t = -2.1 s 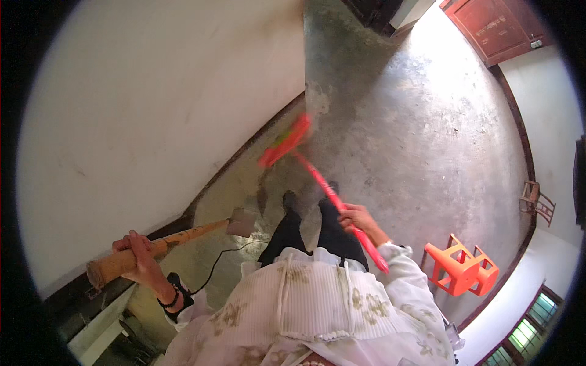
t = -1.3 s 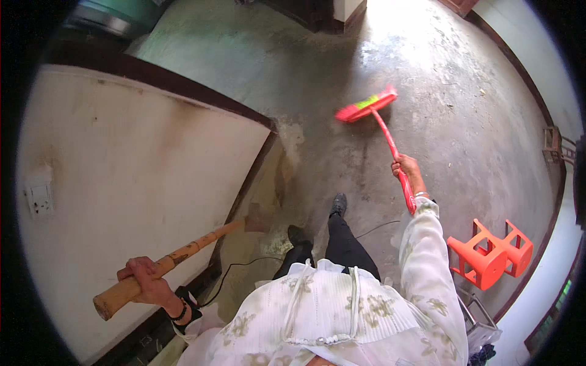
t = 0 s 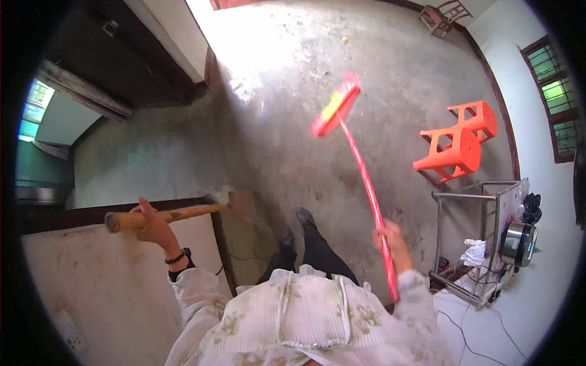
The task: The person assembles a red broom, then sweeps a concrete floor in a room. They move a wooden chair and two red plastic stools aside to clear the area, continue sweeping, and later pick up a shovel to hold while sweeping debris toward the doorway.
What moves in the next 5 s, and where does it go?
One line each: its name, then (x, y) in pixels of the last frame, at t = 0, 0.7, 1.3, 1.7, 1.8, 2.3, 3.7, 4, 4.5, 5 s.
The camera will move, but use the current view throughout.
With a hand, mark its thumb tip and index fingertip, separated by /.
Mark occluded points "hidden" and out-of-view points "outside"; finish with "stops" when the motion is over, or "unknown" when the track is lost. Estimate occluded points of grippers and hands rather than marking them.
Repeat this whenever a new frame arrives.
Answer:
red broom: (359, 161) (361, 276) (342, 142) (395, 217) (407, 244) (397, 216) (334, 150) (337, 130) (299, 105) (357, 162)
shovel with bamboo handle: (183, 213) (190, 197) (220, 186) (208, 190) (199, 190) (204, 190) (185, 184) (176, 182) (177, 178) (188, 162)
left hand: (143, 200)/(147, 209) (146, 175)/(146, 182) (161, 156)/(159, 167) (144, 152)/(142, 156) (139, 154)/(137, 156) (140, 162)/(139, 164) (110, 168)/(114, 175) (114, 186)/(115, 192) (111, 187)/(115, 197) (121, 167)/(121, 178)
right hand: (379, 227)/(376, 224) (377, 261)/(378, 262) (329, 147)/(333, 151) (401, 258)/(403, 266) (404, 272)/(407, 279) (380, 214)/(380, 216) (336, 197)/(337, 209) (350, 193)/(351, 204) (310, 139)/(311, 149) (380, 216)/(384, 228)

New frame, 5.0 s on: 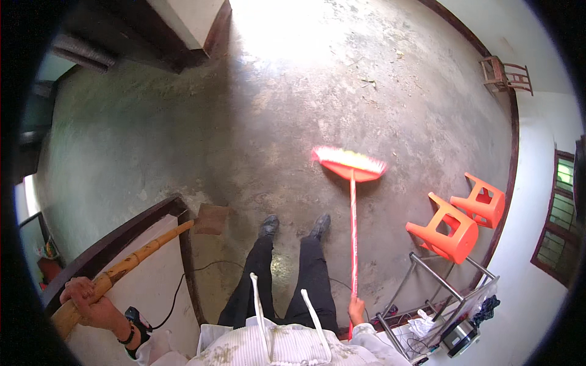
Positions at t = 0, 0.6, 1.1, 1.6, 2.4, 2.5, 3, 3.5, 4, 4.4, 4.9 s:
red broom: (353, 221) (391, 135) (400, 222) (428, 130) (433, 126) (435, 128) (475, 157) (445, 91) (480, 156) (452, 92) (493, 113)
shovel with bamboo handle: (146, 251) (210, 256) (376, 191) (468, 176) (454, 150) (452, 150) (414, 150) (430, 147) (429, 152) (459, 140) (420, 158)
left hand: (72, 287)/(78, 298) (110, 276)/(113, 284) (423, 267)/(415, 276) (571, 204)/(570, 223) (557, 223)/(567, 218) (557, 225)/(566, 222) unknown
right hand: (352, 293)/(351, 301) (398, 201)/(394, 213) (401, 286)/(403, 292) (433, 195)/(433, 199) (465, 200)/(466, 200) (468, 203)/(469, 204) (505, 205)/(506, 204) (481, 132)/(482, 132) (519, 193)/(520, 192) (492, 140)/(493, 140) (526, 147)/(527, 147)

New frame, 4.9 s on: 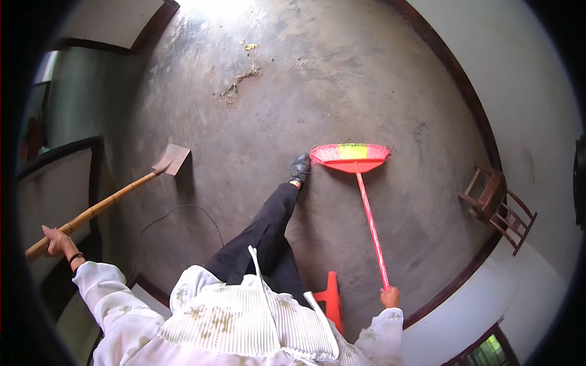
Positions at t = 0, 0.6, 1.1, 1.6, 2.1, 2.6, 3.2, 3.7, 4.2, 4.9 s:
red broom: (371, 220) (316, 107) (403, 147) (427, 154) (393, 72) (452, 74) (450, 52) (429, 17) (450, 31) (480, 13)
shovel with bamboo handle: (108, 201) (126, 184) (165, 157) (253, 129) (264, 106) (261, 117) (275, 91) (284, 70) (273, 66) (270, 59)
left hand: (45, 225)/(51, 240) (48, 199)/(52, 206) unknown
right hand: (381, 291)/(385, 292) (369, 168)/(369, 167) (449, 225)/(452, 225) (466, 212)/(466, 212) (449, 134)/(449, 133) (500, 131)/(505, 131) (520, 114)/(522, 114) (493, 67)/(495, 68) (496, 73)/(499, 76) (502, 33)/(507, 37)

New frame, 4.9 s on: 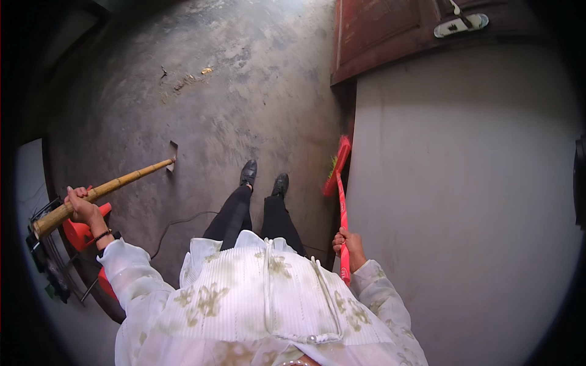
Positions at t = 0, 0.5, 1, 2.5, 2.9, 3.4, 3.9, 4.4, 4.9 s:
red broom: (342, 201) (305, 128) (316, 134) (314, 121) (332, 96) (270, 37) (308, 19) (270, 34) (251, 65)
shovel with bamboo handle: (117, 183) (114, 179) (111, 182) (112, 183) (115, 178) (118, 168) (120, 165) (114, 174) (108, 184)
left hand: (69, 185)/(73, 197) (69, 195)/(75, 204) (69, 196)/(77, 205) (69, 193)/(75, 202) (68, 199)/(76, 207) (65, 196)/(73, 204) (65, 200)/(74, 207) (68, 205)/(76, 210) (74, 209)/(80, 214)
right hand: (341, 228)/(342, 235) (288, 139)/(290, 137) (340, 161)/(344, 167) (303, 130)/(306, 131) (343, 112)/(346, 115) (287, 50)/(287, 51) (315, 39)/(315, 41) (302, 50)/(302, 55) (240, 74)/(242, 77)

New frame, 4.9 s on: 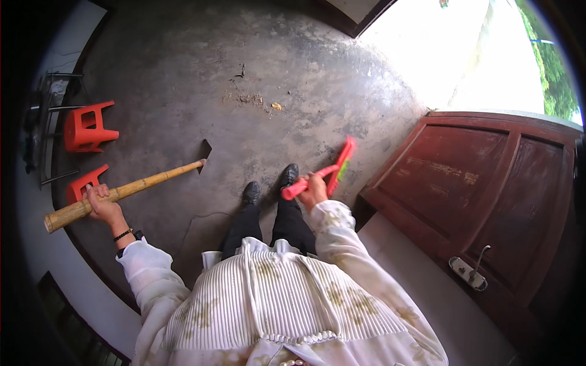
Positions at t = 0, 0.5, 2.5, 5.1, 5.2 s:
red broom: (325, 172) (359, 187) (410, 94) (417, 117) (413, 119)
right hand: (311, 172)/(310, 176) (361, 214)/(359, 223) (396, 124)/(401, 120) (412, 150)/(414, 147) (405, 146)/(408, 144)

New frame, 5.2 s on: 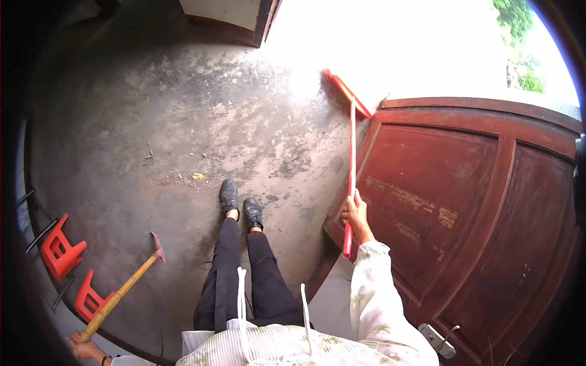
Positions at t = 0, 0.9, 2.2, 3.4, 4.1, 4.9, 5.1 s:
red broom: (353, 154) (290, 201) (188, 151) (123, 177) (208, 172) (180, 210) (212, 195)
shovel with bamboo handle: hidden (122, 322) (114, 307) (120, 330) (117, 349) (149, 356) (149, 352)
right hand: (347, 200)/(352, 191) (312, 253)/(312, 234) (222, 215)/(225, 199) (173, 186)/(159, 174) (289, 186)/(270, 170) (233, 208)/(221, 196) (289, 212)/(273, 193)

